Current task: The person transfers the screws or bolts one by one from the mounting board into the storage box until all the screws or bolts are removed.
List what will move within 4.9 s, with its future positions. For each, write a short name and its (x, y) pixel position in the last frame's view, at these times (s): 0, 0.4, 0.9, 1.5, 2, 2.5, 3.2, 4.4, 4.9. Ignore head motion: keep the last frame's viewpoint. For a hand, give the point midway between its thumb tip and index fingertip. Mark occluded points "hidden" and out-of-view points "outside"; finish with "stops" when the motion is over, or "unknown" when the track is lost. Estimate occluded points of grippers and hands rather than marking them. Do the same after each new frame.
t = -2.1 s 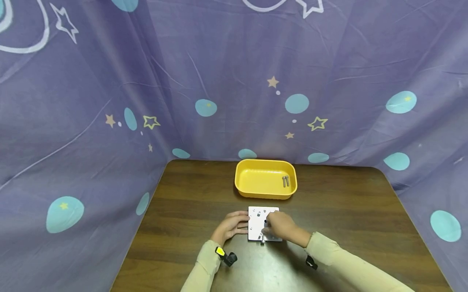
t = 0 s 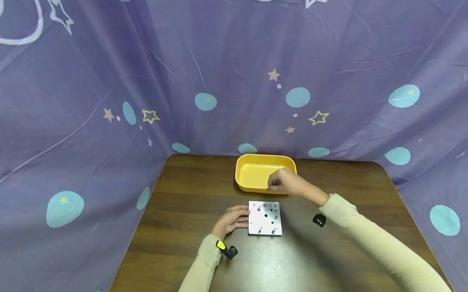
short silver bolt: (269, 188) (279, 171) (279, 178) stops
right hand: (264, 190) (272, 171) (272, 177) (271, 172) (267, 175) (268, 201) (272, 207) stops

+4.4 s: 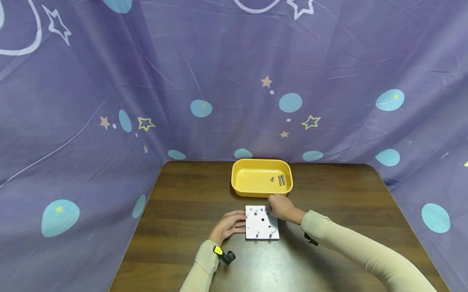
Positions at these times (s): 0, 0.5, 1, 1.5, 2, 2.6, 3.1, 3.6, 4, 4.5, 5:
right hand: (267, 209) (266, 210) (266, 210) (265, 210) (266, 209) (267, 191) (264, 172) (264, 172) (262, 175) (263, 172) (256, 175)

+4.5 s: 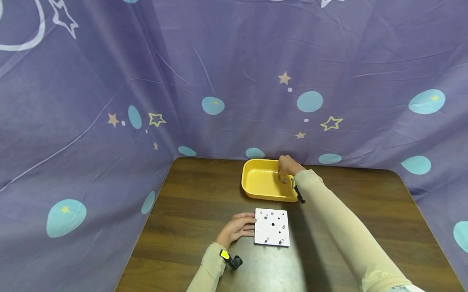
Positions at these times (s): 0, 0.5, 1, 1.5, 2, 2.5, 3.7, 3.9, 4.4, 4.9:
thin silver bolt: (272, 213) (272, 213) (272, 213) (271, 213) (272, 213) (271, 212) (272, 213) (272, 213) (273, 212) (277, 193)
right hand: (275, 174) (268, 178) (265, 210) (266, 214) (267, 215) (266, 215) (265, 215) (265, 214) (267, 213) (273, 190)

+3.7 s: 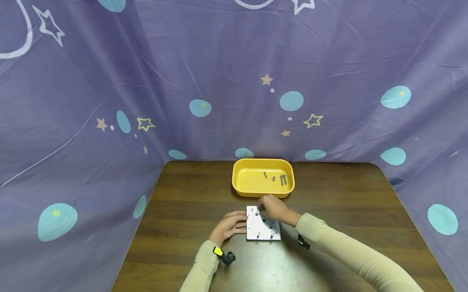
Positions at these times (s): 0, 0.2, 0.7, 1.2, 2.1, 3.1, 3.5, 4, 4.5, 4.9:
thin silver bolt: (262, 209) (262, 209) (262, 208) (266, 189) (267, 175) (267, 179) stops
right hand: (256, 211) (256, 211) (257, 209) (262, 186) (261, 172) (261, 173) (252, 186) (252, 212) stops

